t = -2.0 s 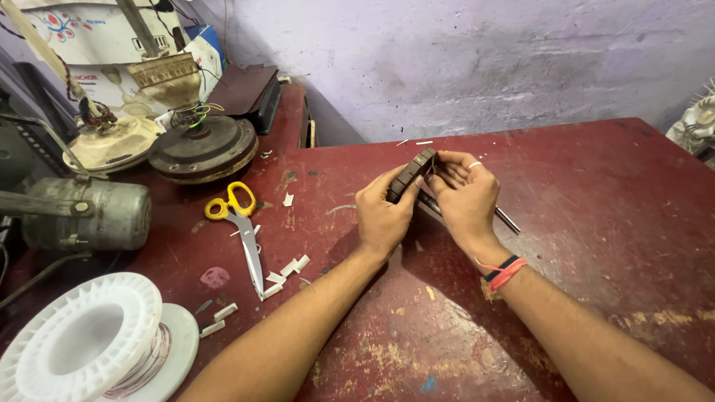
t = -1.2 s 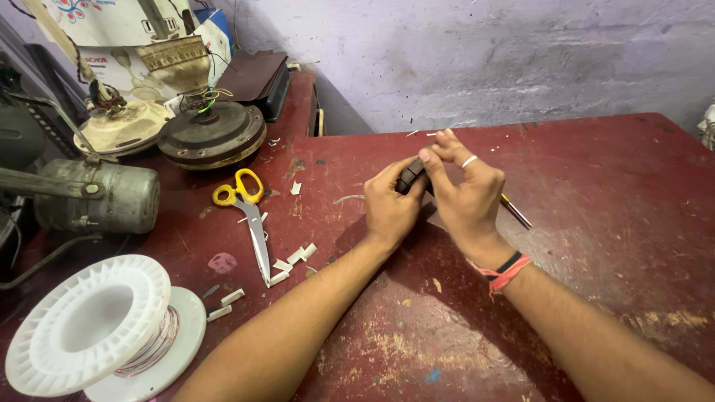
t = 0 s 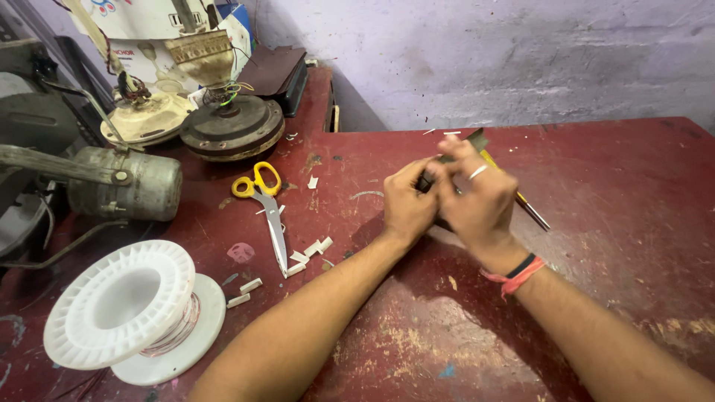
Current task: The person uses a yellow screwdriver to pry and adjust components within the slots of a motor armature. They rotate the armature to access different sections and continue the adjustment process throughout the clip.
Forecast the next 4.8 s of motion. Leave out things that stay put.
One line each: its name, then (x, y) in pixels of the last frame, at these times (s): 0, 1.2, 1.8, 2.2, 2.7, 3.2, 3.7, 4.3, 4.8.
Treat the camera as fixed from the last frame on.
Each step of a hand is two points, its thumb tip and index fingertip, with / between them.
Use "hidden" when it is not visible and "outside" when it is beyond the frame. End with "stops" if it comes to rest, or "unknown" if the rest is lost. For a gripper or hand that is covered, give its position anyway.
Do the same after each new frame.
dark slotted motor armature: (428, 179) (444, 178) (442, 184) (446, 181) (437, 188) (447, 180) (434, 184) stops
small green sandpaper piece: (444, 162) (466, 161) (455, 179) (464, 168) (459, 173) (463, 163) (449, 172) (447, 166) (444, 174)
left hand: (443, 172)/(438, 155) (448, 184)/(452, 162) (453, 184)/(451, 161) (453, 182)/(452, 165) (451, 187)/(451, 163) (455, 181)/(453, 160) (446, 176)/(445, 159) (449, 181)/(443, 164) (445, 182)/(440, 167)
right hand: (441, 160)/(448, 155) (474, 145)/(486, 148) (462, 164)/(474, 151) (466, 155)/(473, 146) (450, 164)/(467, 150) (462, 157)/(469, 152) (448, 162)/(466, 144) (451, 150)/(462, 148) (451, 153)/(468, 144)

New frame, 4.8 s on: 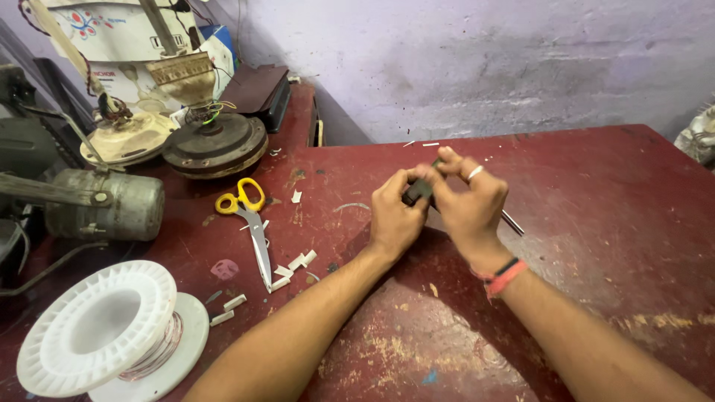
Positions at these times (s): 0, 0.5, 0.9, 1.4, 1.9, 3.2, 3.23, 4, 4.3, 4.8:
small green sandpaper piece: (422, 186) (430, 174) (419, 195) (431, 178) (432, 184) (427, 179) (422, 188) (425, 186) (420, 192) (441, 171)
right hand: (427, 166)/(443, 157) (429, 156)/(440, 154) (427, 165)/(438, 163) (436, 163)/(445, 168) (435, 163)/(448, 162) (428, 159)/(441, 159) (426, 161)/(439, 160) (432, 161)/(442, 161) (430, 167)/(440, 166) (443, 154)/(450, 160)

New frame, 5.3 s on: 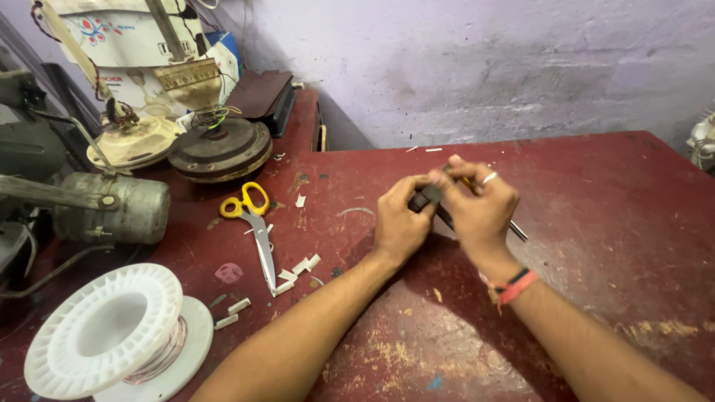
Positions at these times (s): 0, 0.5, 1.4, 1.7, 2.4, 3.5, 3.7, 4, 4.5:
small green sandpaper piece: (432, 192) (433, 195) (438, 189) (445, 179) (439, 190) (438, 188) (430, 202) (429, 199) (447, 178)
right hand: (438, 171)/(451, 170) (446, 168)/(455, 166) (442, 167)/(454, 170) (449, 161)/(458, 170) (447, 163)/(458, 168) (441, 166)/(454, 168) (440, 168)/(453, 168) (438, 170)/(452, 169) (452, 162)/(461, 169)

